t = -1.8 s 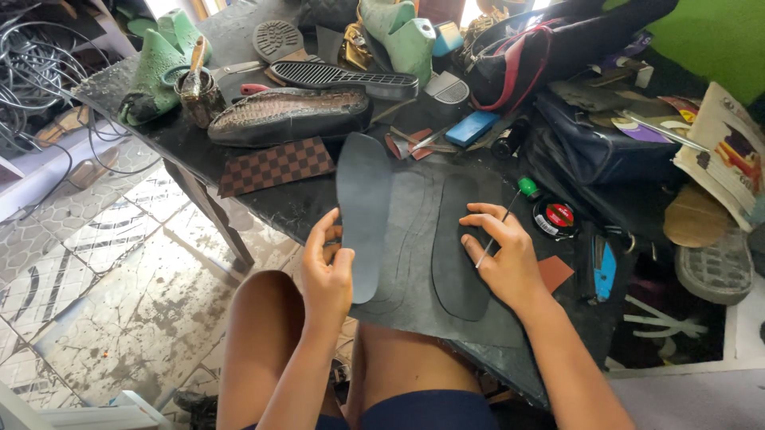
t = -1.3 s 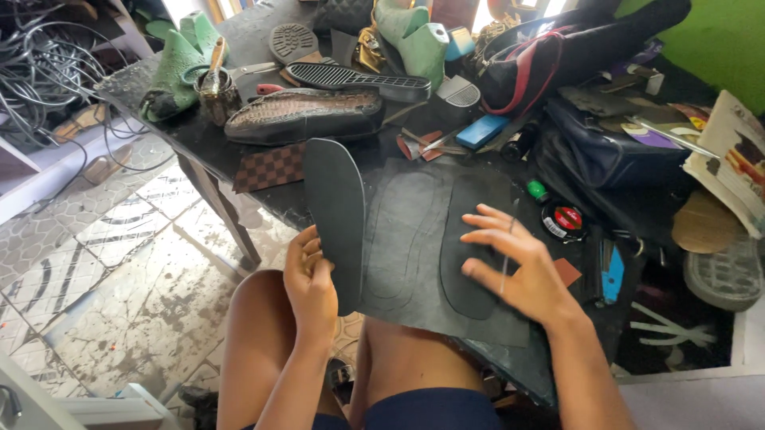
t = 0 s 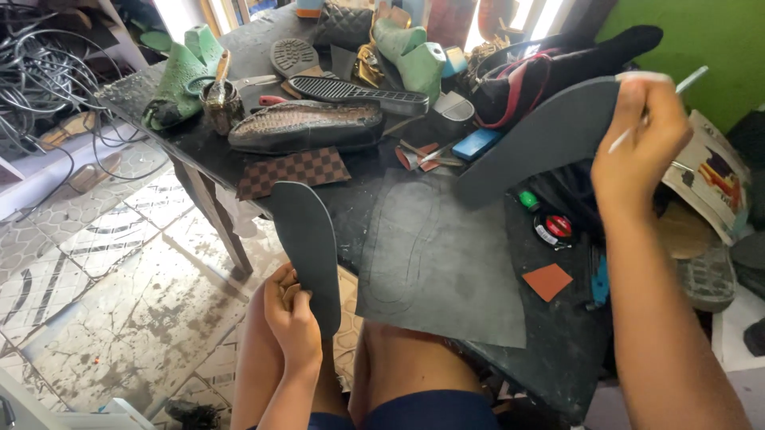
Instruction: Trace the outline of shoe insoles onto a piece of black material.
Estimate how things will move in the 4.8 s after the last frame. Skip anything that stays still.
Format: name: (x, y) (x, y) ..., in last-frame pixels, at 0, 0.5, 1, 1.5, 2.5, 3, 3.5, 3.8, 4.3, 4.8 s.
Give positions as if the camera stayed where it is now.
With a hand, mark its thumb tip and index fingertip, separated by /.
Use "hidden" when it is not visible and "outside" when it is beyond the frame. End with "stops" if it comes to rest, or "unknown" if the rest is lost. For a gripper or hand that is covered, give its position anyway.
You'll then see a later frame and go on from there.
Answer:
dark grey shoe insole: (311, 257) (297, 278) (337, 288) (356, 311) (355, 311) (356, 312) (357, 312) (357, 311) stops
dark grey shoe insole: (538, 137) (419, 222) (401, 235) stops
thin pen refill: (657, 110) (461, 156) (445, 170) (436, 173) (445, 173) (445, 173) (450, 171) (449, 169) stops
left hand: (301, 292)/(295, 265) (291, 275)/(315, 288) (350, 281)/(358, 289) (375, 300)/(370, 317) (379, 294)/(370, 314) (380, 295)/(372, 311) (380, 296)/(375, 310) (380, 295)/(370, 312) (379, 294)/(374, 311) (376, 294)/(365, 313)
right hand: (626, 85)/(615, 97) (435, 141)/(434, 147) (418, 158)/(421, 164) (412, 160)/(420, 166) (418, 179)/(420, 168) stops

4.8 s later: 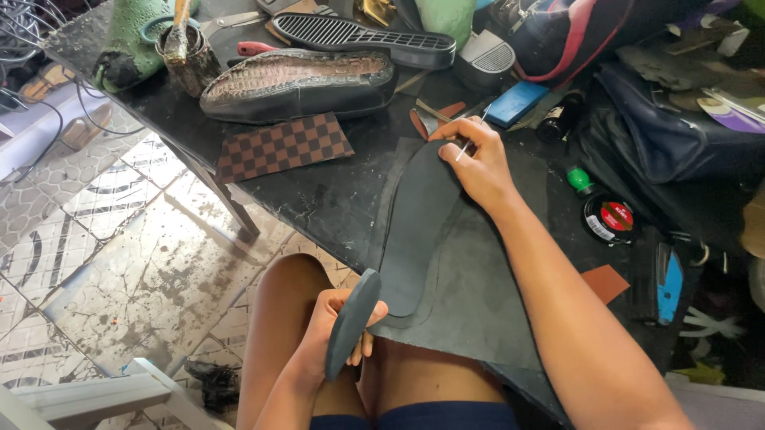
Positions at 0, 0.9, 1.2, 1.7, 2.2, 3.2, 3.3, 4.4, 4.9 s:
dark grey shoe insole: (353, 324) (345, 321) (344, 320) (347, 320) (348, 321) (323, 291) (310, 291) (360, 294) (381, 242)
dark grey shoe insole: (416, 227) (422, 210) (433, 216) (425, 217) (416, 228) (453, 189) (453, 162) (509, 252) (519, 260)
thin pen refill: (472, 135) (511, 137) (503, 127) (478, 143) (460, 148) hidden hidden (575, 168) (570, 170)
left hand: (382, 306)/(368, 327) (375, 304)/(368, 328) (375, 304)/(371, 321) (377, 302)/(365, 324) (378, 305)/(365, 324) (329, 282)/(352, 292) (290, 268)/(333, 284) (320, 281)/(390, 273) (354, 225)/(341, 262)
right hand: (442, 152)/(435, 138) (468, 129)/(461, 119) (490, 106)/(460, 121) (442, 152)/(444, 113) (427, 167)/(426, 130) (503, 126)/(504, 113) (522, 111)/(529, 98) (531, 173)/(535, 159) (529, 176)/(529, 164)

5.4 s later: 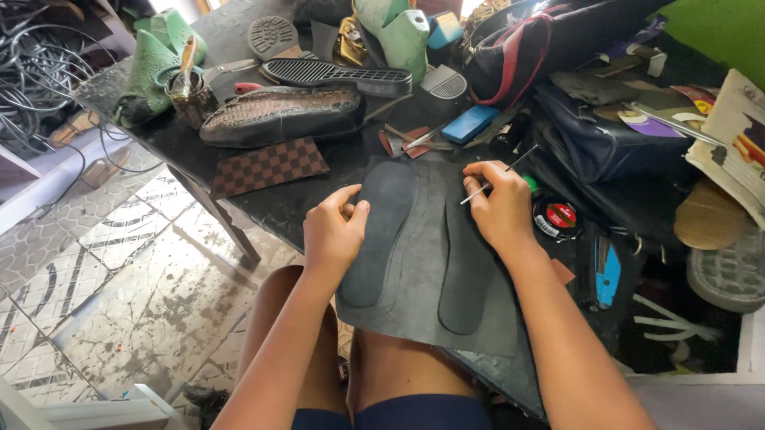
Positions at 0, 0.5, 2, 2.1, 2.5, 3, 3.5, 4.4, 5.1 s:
dark grey shoe insole: (467, 253) (469, 257) (469, 255) (468, 255) (468, 255) (468, 257) (484, 224) (461, 245) (461, 245)
thin pen refill: (498, 174) (495, 177) (491, 175) (493, 175) (520, 168) (507, 178) (517, 214) (538, 299) (534, 298)
left hand: (365, 203)/(357, 187) (372, 202)/(363, 191) (368, 203)/(360, 193) (368, 204)/(360, 194) (369, 206)/(361, 195) (359, 198)/(358, 195) (349, 197)/(351, 197) (331, 252)/(323, 245) (425, 337)/(436, 323)
right hand: (468, 180)/(468, 172) (464, 183)/(464, 174) (461, 185)/(461, 175) (461, 185)/(460, 175) (484, 173)/(486, 164) (450, 197)/(494, 175) (536, 152)/(533, 142) (484, 287)/(509, 256) (492, 288)/(502, 266)

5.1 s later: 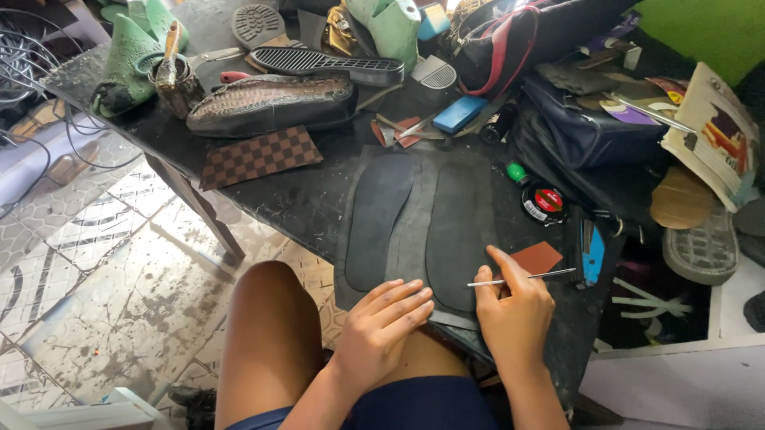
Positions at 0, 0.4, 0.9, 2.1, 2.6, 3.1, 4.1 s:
thin pen refill: (521, 277) (519, 284) (496, 280) (488, 279) (496, 277) (485, 279) (486, 278)
left hand: (419, 317)/(429, 303) (415, 306)/(430, 289) (422, 317)/(426, 305) (358, 287)/(361, 276) (350, 288)/(359, 268) (355, 288)/(364, 270) (357, 285)/(364, 267)
right hand: (482, 269)/(490, 248) (472, 269)/(475, 252) (445, 278)/(460, 251) (445, 276)/(454, 250) (456, 270)/(458, 249) (427, 290)/(455, 256) (431, 288)/(455, 253)

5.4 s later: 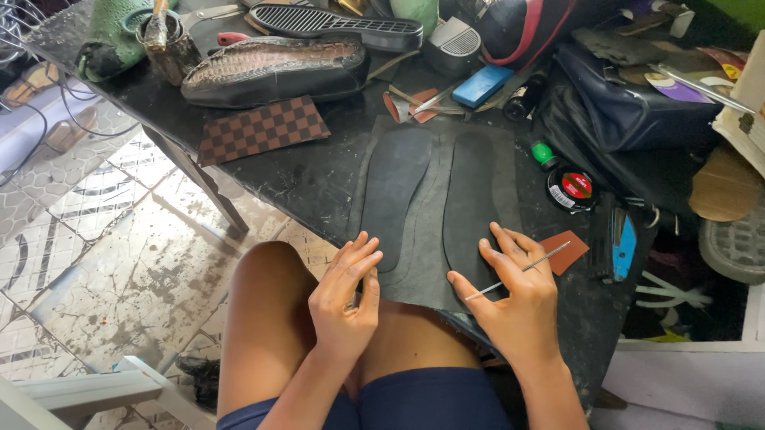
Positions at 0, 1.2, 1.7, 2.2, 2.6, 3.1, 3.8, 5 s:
thin pen refill: (518, 271) (516, 270) (519, 267) (521, 268) (535, 265) (535, 274) (531, 274) (545, 121)
left hand: (371, 270)/(379, 252) (371, 271)/(379, 253) (371, 269)/(379, 253) (370, 270)/(378, 254) (370, 274)/(379, 257) (369, 273)/(379, 256) (487, 202)/(487, 177) (485, 194)/(484, 177)
right hand: (457, 277)/(483, 244) (456, 276)/(483, 244) (456, 276)/(482, 244) (457, 277)/(484, 244) (489, 269)/(487, 242) (492, 271)/(489, 247) (487, 271)/(489, 251) (517, 121)/(507, 127)

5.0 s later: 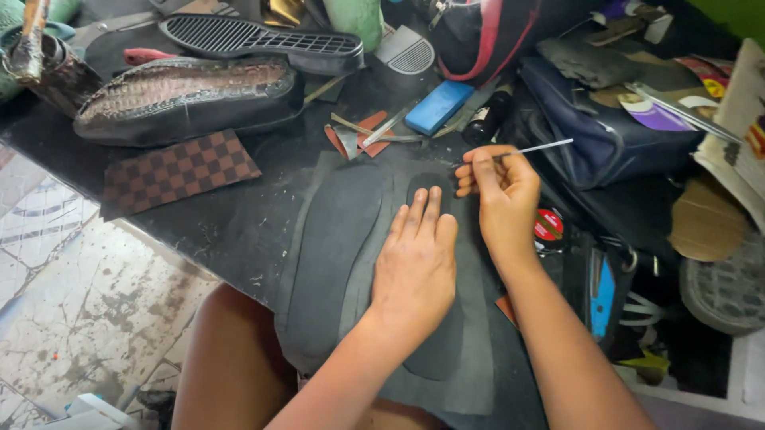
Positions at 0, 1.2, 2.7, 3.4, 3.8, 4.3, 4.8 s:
thin pen refill: (514, 153) (433, 141) (436, 139) (450, 136) (457, 137) (470, 142) (490, 156)
left hand: (444, 245)/(442, 224) (457, 251)/(445, 217) (458, 245)/(444, 216) (459, 246)/(442, 206) (457, 247)/(443, 206) (455, 245)/(442, 197) (444, 247)/(443, 196)
right hand: (481, 153)/(470, 159) (421, 163)/(418, 162) (426, 157)/(425, 156) (438, 155)/(440, 156) (444, 155)/(446, 158) (456, 159)/(457, 162) (471, 174)/(467, 175)

